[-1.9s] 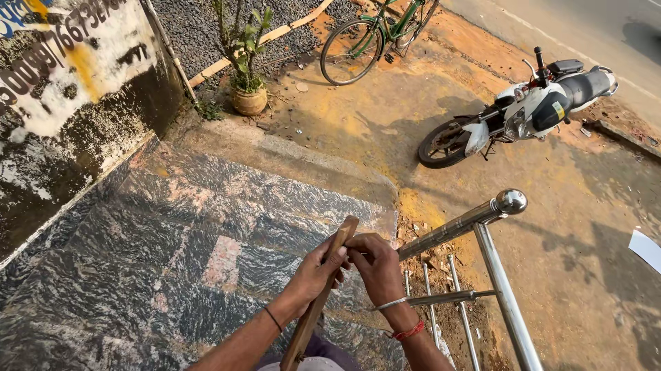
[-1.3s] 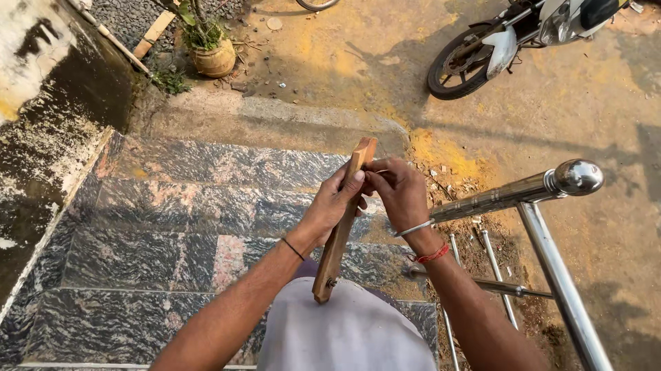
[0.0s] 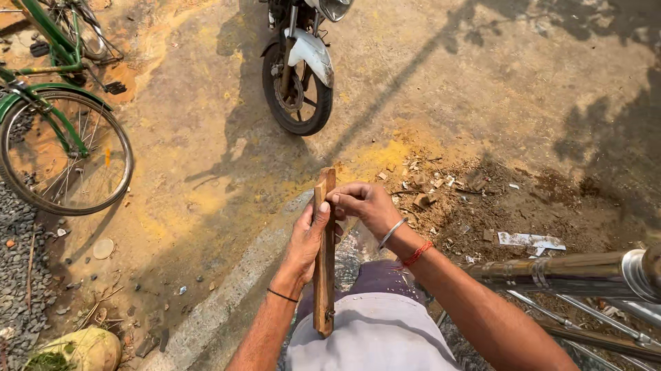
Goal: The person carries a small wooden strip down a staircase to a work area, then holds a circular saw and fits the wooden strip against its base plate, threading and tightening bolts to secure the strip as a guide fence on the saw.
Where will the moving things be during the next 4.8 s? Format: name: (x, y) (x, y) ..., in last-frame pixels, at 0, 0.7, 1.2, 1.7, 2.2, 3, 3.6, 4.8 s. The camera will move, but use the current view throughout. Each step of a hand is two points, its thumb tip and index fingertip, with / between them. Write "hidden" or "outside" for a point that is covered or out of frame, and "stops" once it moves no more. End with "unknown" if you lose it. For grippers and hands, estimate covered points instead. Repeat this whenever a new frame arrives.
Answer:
dark wooden strip with bolts: (324, 253) (344, 123) (417, 64) (474, 30) (568, 8) outside outside outside
small metal wing nut: hidden (361, 89) hidden hidden hidden outside outside hidden
left hand: (326, 205)/(337, 205) (356, 84)/(364, 89) (441, 41)/(444, 54) (503, 15)/(504, 29) outside/(594, 16) outside outside outside
right hand: (334, 201)/(330, 202) (362, 88)/(362, 85) (450, 50)/(446, 47) (503, 25)/(510, 19) outside outside outside outside

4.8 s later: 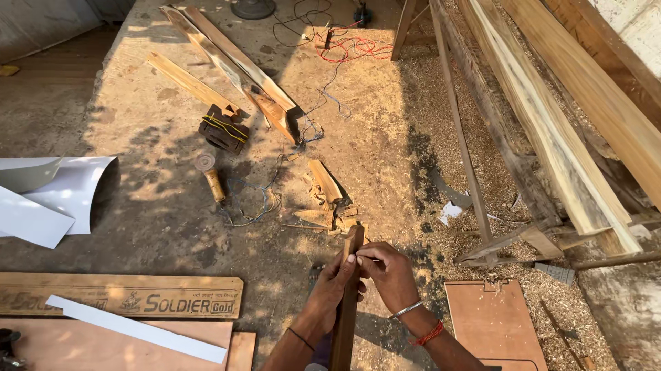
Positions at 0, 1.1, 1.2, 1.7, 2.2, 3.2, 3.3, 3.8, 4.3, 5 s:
dark wooden strip with bolts: (347, 304) (408, 56) (410, 46) outside outside outside (433, 4) (425, 28) (388, 56) (346, 68)
small dark metal washer: hidden hidden hidden hidden outside (472, 19) (463, 22) (456, 49) (403, 94) (335, 111)
small metal wing nut: hidden (414, 30) (416, 22) outside outside (473, 19) (463, 23) (456, 49) (402, 95) (335, 111)
left hand: (352, 258)/(363, 260) (408, 27)/(414, 37) (411, 18)/(418, 30) outside outside (478, 10)/(466, 27) (467, 14)/(456, 31) (462, 40)/(448, 57) (412, 90)/(393, 97) (344, 111)/(331, 108)
right hand: (360, 262)/(360, 256) (416, 31)/(414, 30) (420, 22)/(417, 22) outside outside outside outside (403, 8)/(399, 16) (377, 20)/(376, 27) (350, 30)/(349, 37)

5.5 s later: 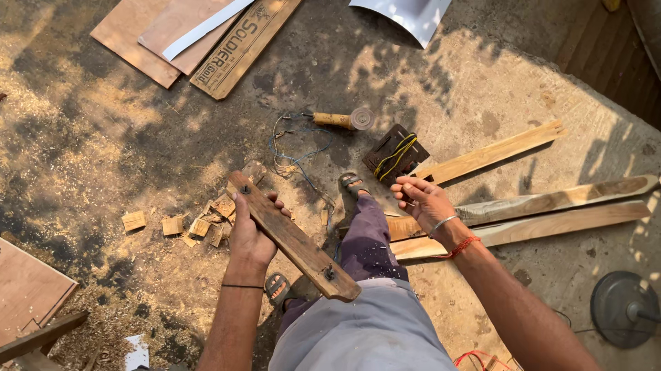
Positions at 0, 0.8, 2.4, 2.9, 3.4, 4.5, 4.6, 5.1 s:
dark wooden strip with bolts: (293, 237) (383, 133) outside outside outside outside outside outside
circular saw with wrapped yellow cord: (396, 156) (399, 160) hidden outside outside outside stops
small dark metal washer: (246, 189) (368, 126) outside outside outside outside outside outside
small metal wing nut: (246, 188) (367, 122) outside outside outside outside outside outside
left hand: (231, 195)/(261, 192) (360, 123)/(377, 128) outside outside outside outside outside outside
right hand: (410, 186)/(401, 184) (400, 147)/(412, 144) unknown

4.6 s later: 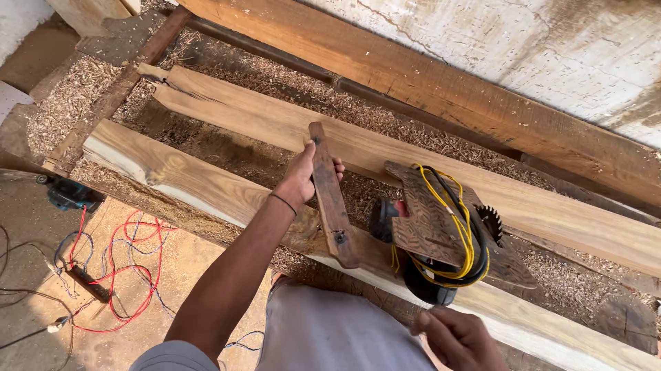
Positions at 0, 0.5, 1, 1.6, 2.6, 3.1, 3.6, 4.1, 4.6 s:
dark wooden strip with bolts: (332, 195) (303, 213) (304, 228) (290, 223) (294, 221) (297, 209) (303, 207) (296, 209) (295, 210)
small dark metal washer: (317, 139) (311, 147) hidden hidden hidden hidden hidden (339, 139) (339, 139)
small metal wing nut: (317, 139) (313, 148) hidden hidden hidden hidden hidden hidden (358, 150)
left hand: (309, 139)/(330, 150) (293, 147)/(319, 159) (313, 162)/(327, 173) (307, 155)/(324, 167) (310, 153)/(327, 175) (311, 145)/(331, 161) (308, 143)/(325, 156) (297, 144)/(317, 161) (293, 143)/(316, 157)
right hand: (426, 313)/(421, 331) (320, 170)/(324, 164) (320, 162)/(323, 164) (320, 163)/(324, 160) (322, 159)/(330, 156) (325, 151)/(334, 149) (347, 153)/(357, 149) (353, 150)/(353, 142) (356, 154)/(362, 142)

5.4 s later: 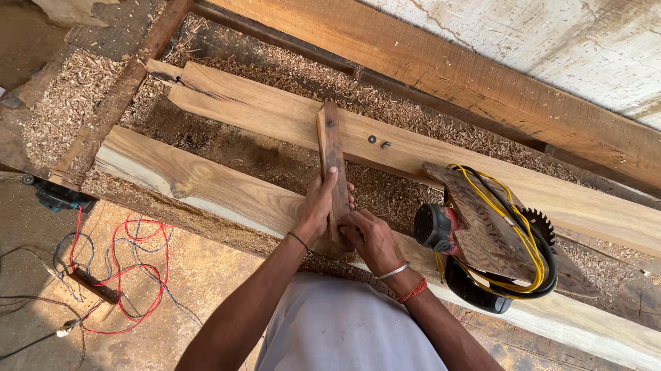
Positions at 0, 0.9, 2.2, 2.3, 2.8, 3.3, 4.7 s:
left hand: (331, 164)/(339, 167) (338, 167)/(347, 173) (339, 168)/(346, 173) (339, 168)/(346, 172) (334, 171)/(343, 175) (332, 170)/(339, 177) (344, 170)/(337, 170)

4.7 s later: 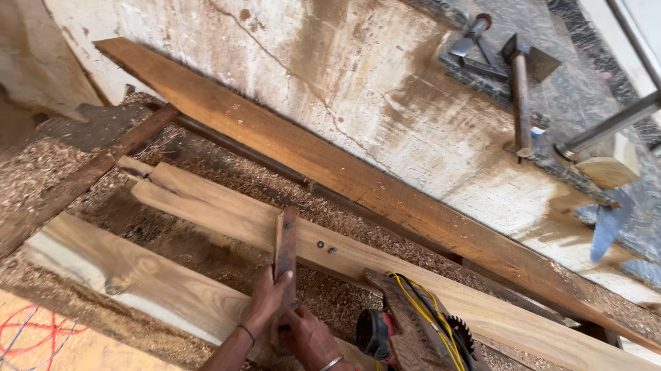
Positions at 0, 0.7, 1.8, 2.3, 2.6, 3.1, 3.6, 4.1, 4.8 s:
circular saw with wrapped yellow cord: (418, 332) (418, 332) (418, 332) (419, 343) (414, 344) (421, 347) (427, 352) (434, 351) (435, 340)
left hand: (291, 272)/(285, 271) (298, 271)/(289, 269) (280, 273)/(268, 259) (413, 266)/(399, 275) (405, 276)/(395, 280) (385, 256)/(372, 273) (380, 258)/(375, 276) (408, 271)/(396, 268) outside
right hand: (287, 334)/(287, 321) (287, 334)/(284, 324) outside/(317, 355) outside outside outside outside outside outside

